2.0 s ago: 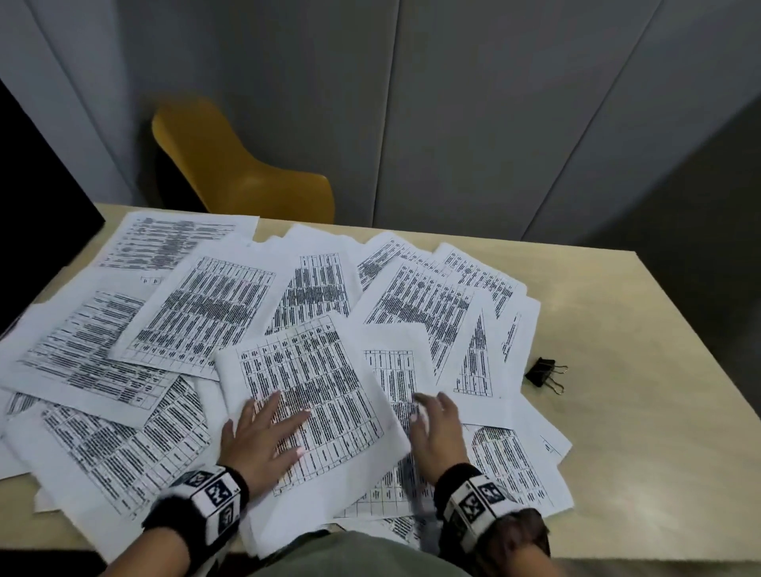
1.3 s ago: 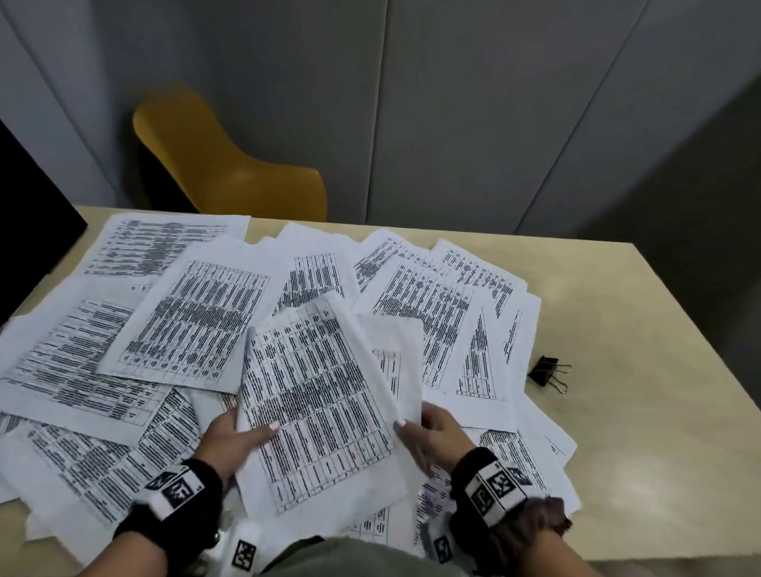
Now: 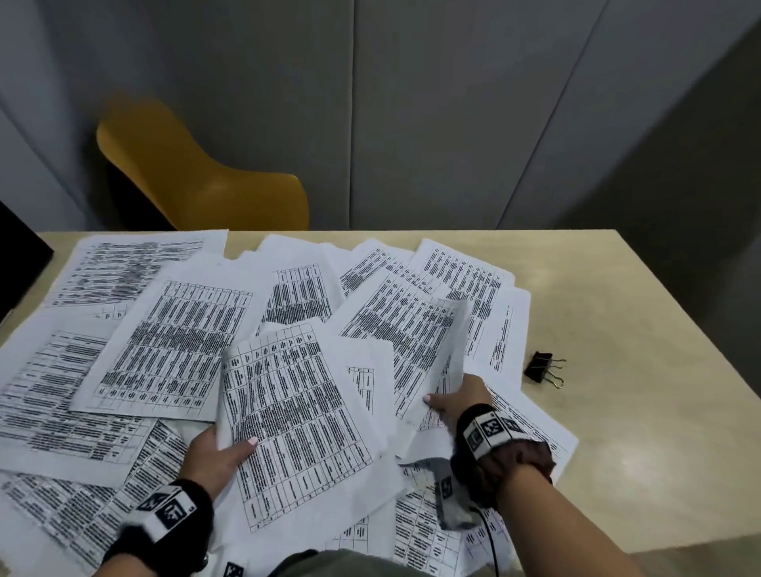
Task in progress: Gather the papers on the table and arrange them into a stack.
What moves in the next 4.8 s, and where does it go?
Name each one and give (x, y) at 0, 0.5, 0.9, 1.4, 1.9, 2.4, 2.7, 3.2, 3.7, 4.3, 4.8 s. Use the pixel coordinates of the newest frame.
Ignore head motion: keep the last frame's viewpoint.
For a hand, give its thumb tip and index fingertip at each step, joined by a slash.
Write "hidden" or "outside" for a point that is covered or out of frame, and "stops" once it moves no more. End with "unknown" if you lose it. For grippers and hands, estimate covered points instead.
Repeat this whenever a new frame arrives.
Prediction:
stack of printed papers: (303, 426) (329, 429) (368, 434) (375, 431) (381, 434) (373, 435) (353, 417) (348, 430) (365, 443) (363, 432) (367, 439)
printed sheet: (398, 339) (405, 364) hidden hidden hidden hidden hidden hidden hidden hidden hidden
printed sheet: (176, 339) (176, 339) (176, 339) (247, 370) (304, 391) (310, 403) (319, 404) hidden hidden hidden hidden
printed sheet: (59, 393) (59, 393) (59, 393) (59, 393) (96, 414) (96, 414) (96, 414) (96, 414) (96, 414) (141, 429) (172, 421)
left hand: (255, 438)/(243, 426) (283, 432)/(269, 422) (263, 390)/(250, 366) (269, 431)/(267, 411) (255, 415)/(224, 384) (260, 365)/(213, 347) (259, 399)/(242, 387) (286, 411)/(266, 396) (277, 414)/(270, 396) (246, 457)/(231, 420) (204, 455)/(140, 426)
right hand: (421, 398)/(442, 394) (420, 437)/(426, 431) (421, 443)/(429, 436) (431, 447)/(430, 437) (433, 443)/(437, 435) (431, 447)/(430, 436) (431, 448)/(433, 438) (427, 450)/(431, 444) (417, 442)/(427, 440) (409, 431)/(421, 430) (420, 435)/(422, 432)

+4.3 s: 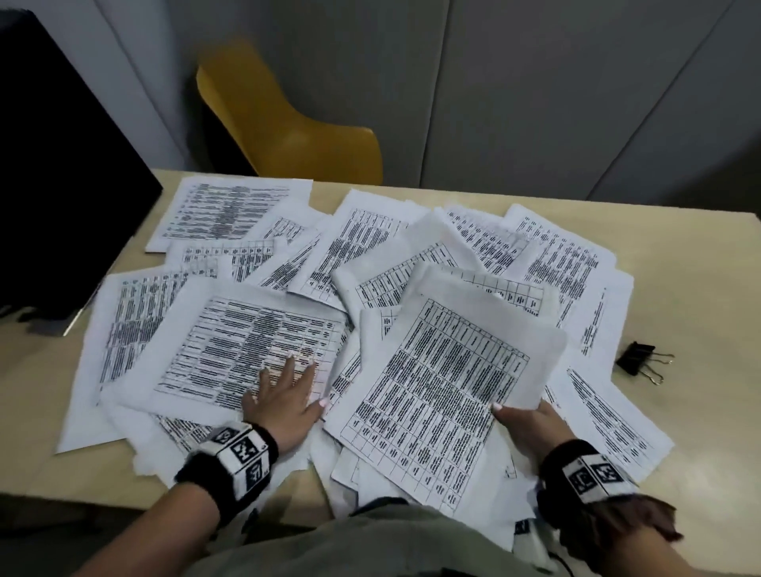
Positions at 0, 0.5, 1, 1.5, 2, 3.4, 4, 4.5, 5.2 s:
stack of printed papers: (438, 393) (442, 400) (442, 397) (438, 399) (442, 401) (450, 388) (438, 392) (436, 383) (383, 382)
printed sheet: (244, 355) (264, 352) (264, 354) (229, 342) (350, 312) hidden hidden hidden hidden
printed sheet: (612, 422) (612, 422) (612, 422) (612, 422) (612, 422) (612, 422) (612, 422) (612, 422) (551, 385)
left hand: (325, 396)/(312, 360) (287, 387)/(234, 352) (235, 365)/(183, 401) (236, 399)/(224, 391) (317, 359)/(317, 341) (335, 334)/(335, 320) (357, 381)/(349, 368) (394, 381)/(376, 380) (339, 388)/(335, 391)
right hand: (484, 400)/(493, 401) (495, 406)/(496, 403) (492, 407)/(497, 398) (493, 408)/(498, 401) (495, 411)/(497, 406) (514, 417)/(523, 424) (491, 415)/(541, 434) (490, 406)/(541, 436) (531, 371)/(560, 365)

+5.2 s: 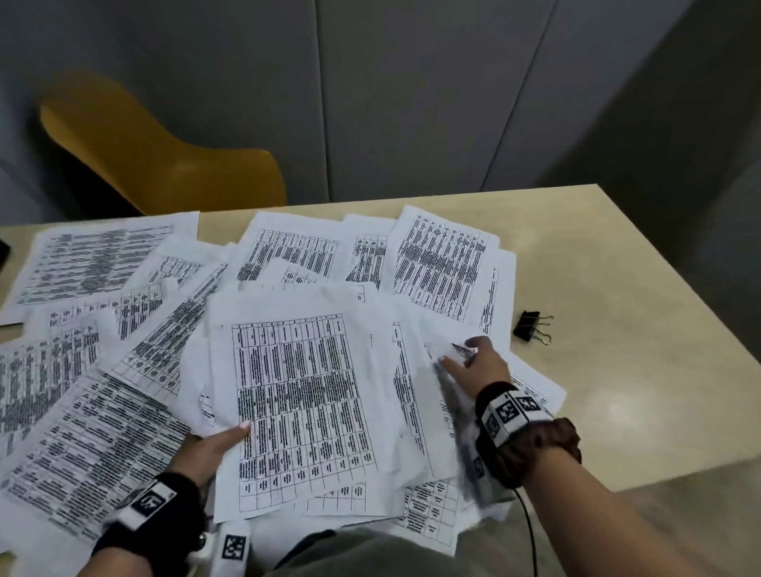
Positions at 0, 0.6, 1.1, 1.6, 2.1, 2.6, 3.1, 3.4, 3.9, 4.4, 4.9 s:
stack of printed papers: (303, 407) (304, 407) (306, 408) (301, 412) (316, 393) (311, 389) (305, 382) stops
printed sheet: (458, 369) (422, 352) (471, 296) (418, 242) (324, 378) hidden hidden hidden hidden hidden hidden
printed sheet: (440, 268) (440, 268) (440, 268) (440, 268) (440, 268) (439, 269) (436, 268) (435, 269) (443, 300) (442, 298) (442, 316)
left hand: (255, 426)/(253, 430) (256, 427)/(249, 430) (258, 428)/(254, 429) (262, 423)/(244, 425) (266, 419)/(254, 425) (251, 418)/(226, 452) (252, 425)/(229, 458) (258, 422)/(248, 448) stops
right hand: (441, 359)/(466, 347) (458, 369)/(459, 363) (546, 297)/(543, 286) (495, 283)/(490, 269) (393, 378)/(398, 370) (454, 325)/(475, 318) (443, 312)/(478, 322) (424, 320)/(456, 321) (458, 383)/(465, 370) (507, 365)/(497, 353) (467, 387)/(475, 375)

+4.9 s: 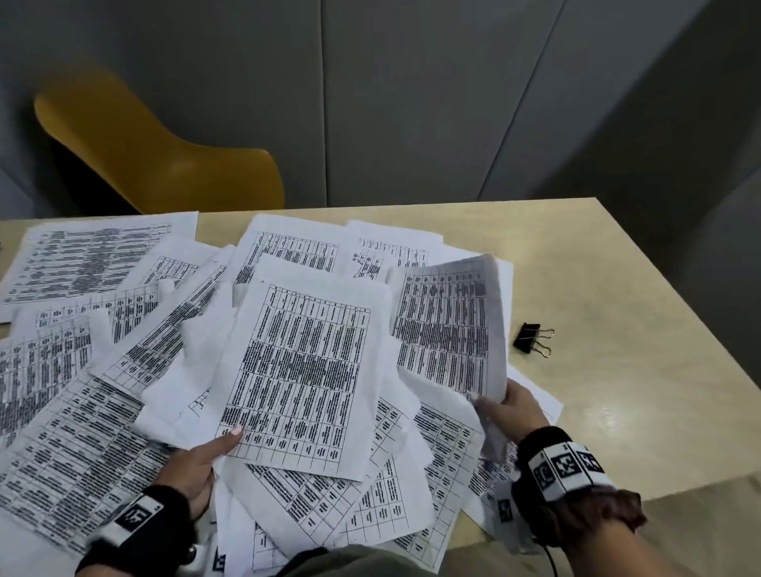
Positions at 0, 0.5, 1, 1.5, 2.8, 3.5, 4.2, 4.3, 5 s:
stack of printed papers: (301, 393) (303, 392) (301, 392) (301, 393) (305, 396) (309, 414) (308, 426) (310, 428) (293, 414)
printed sheet: (446, 327) (439, 309) (441, 315) (440, 312) (456, 190) (411, 296) (382, 325) (373, 334) hidden
left hand: (247, 435)/(245, 451) (246, 429)/(242, 464) (250, 432)/(250, 454) (254, 425)/(250, 450) (264, 433)/(240, 443) (224, 434)/(240, 443) (261, 421)/(244, 432) (264, 427)/(246, 430) (240, 427)/(241, 447)
right hand: (468, 400)/(476, 387) (458, 379)/(492, 372) (461, 390)/(512, 357) (465, 390)/(481, 374) (563, 302)/(557, 301) (414, 373)/(431, 366) (425, 370)/(429, 372) (423, 381)/(426, 382) (445, 295)/(474, 288)

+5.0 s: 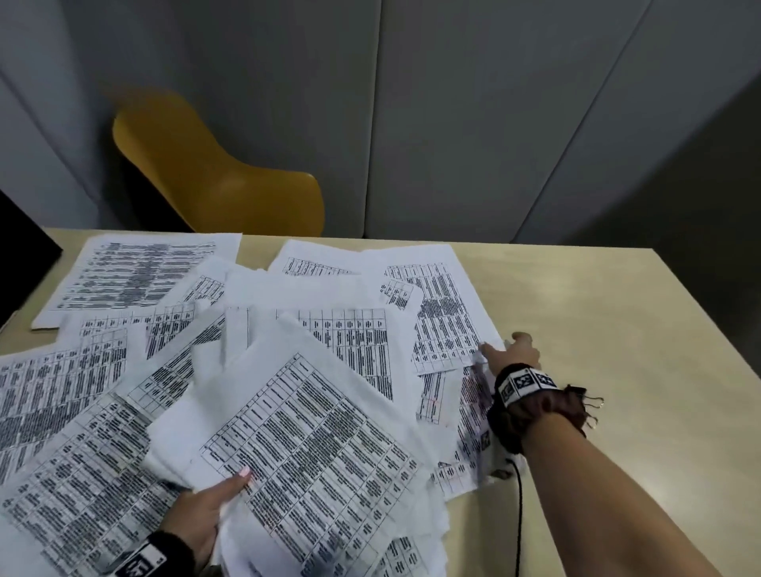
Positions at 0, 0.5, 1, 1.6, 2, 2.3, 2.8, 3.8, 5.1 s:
stack of printed papers: (309, 458) (306, 456) (306, 458) (308, 464) (310, 471) (311, 466) (310, 487) (377, 424) (410, 407)
printed sheet: (438, 309) (443, 335) (452, 376) (448, 374) (490, 382) (593, 335) (424, 406) (363, 480) hidden
printed sheet: (172, 375) (172, 375) (172, 375) (172, 375) (172, 375) (172, 375) (172, 375) (172, 375) (195, 378)
left hand: (254, 467)/(253, 488) (242, 469)/(240, 480) (252, 471)/(256, 477) (256, 473)/(260, 474) (257, 477)/(258, 481) (260, 476)/(257, 487) (261, 472)/(260, 490) (277, 443)/(283, 430) (175, 430)/(172, 415)
right hand: (480, 345)/(513, 340) (489, 381)/(491, 391) (457, 395)/(514, 386) (425, 416)/(456, 402) (502, 420)/(513, 415) (557, 391)/(562, 407) (437, 436)/(449, 432) (417, 471)/(430, 451) (445, 455)/(456, 462)

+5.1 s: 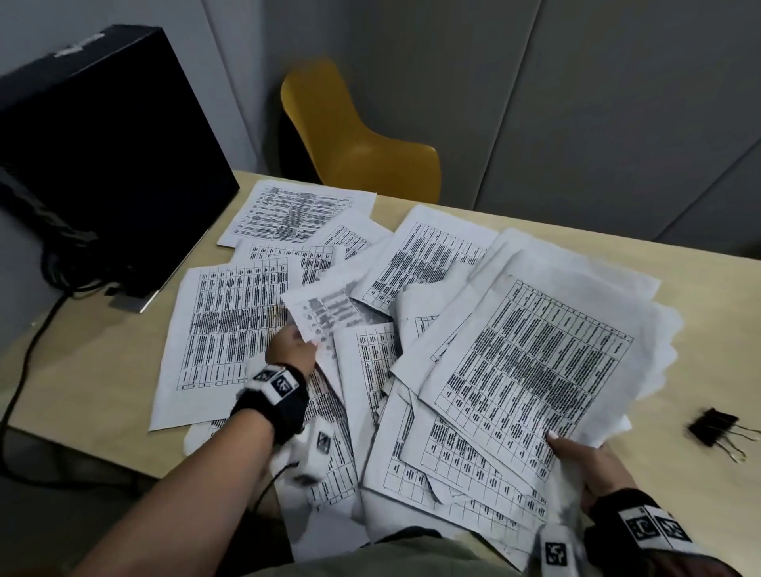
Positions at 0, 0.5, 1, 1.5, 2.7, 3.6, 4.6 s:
stack of printed papers: (517, 381) (529, 382) (529, 379) (537, 377) (526, 382) (525, 382) (511, 384)
printed sheet: (422, 262) (422, 262) (433, 259) (408, 266) (387, 307) (394, 312) (415, 116)
printed sheet: (339, 303) (347, 287) hidden hidden hidden hidden hidden
left hand: (313, 344)/(310, 333) (353, 308)/(332, 288) (377, 310)/(358, 309) (357, 340)/(345, 327) (346, 336)/(344, 343) (363, 363)/(342, 355) (299, 223)/(286, 226)

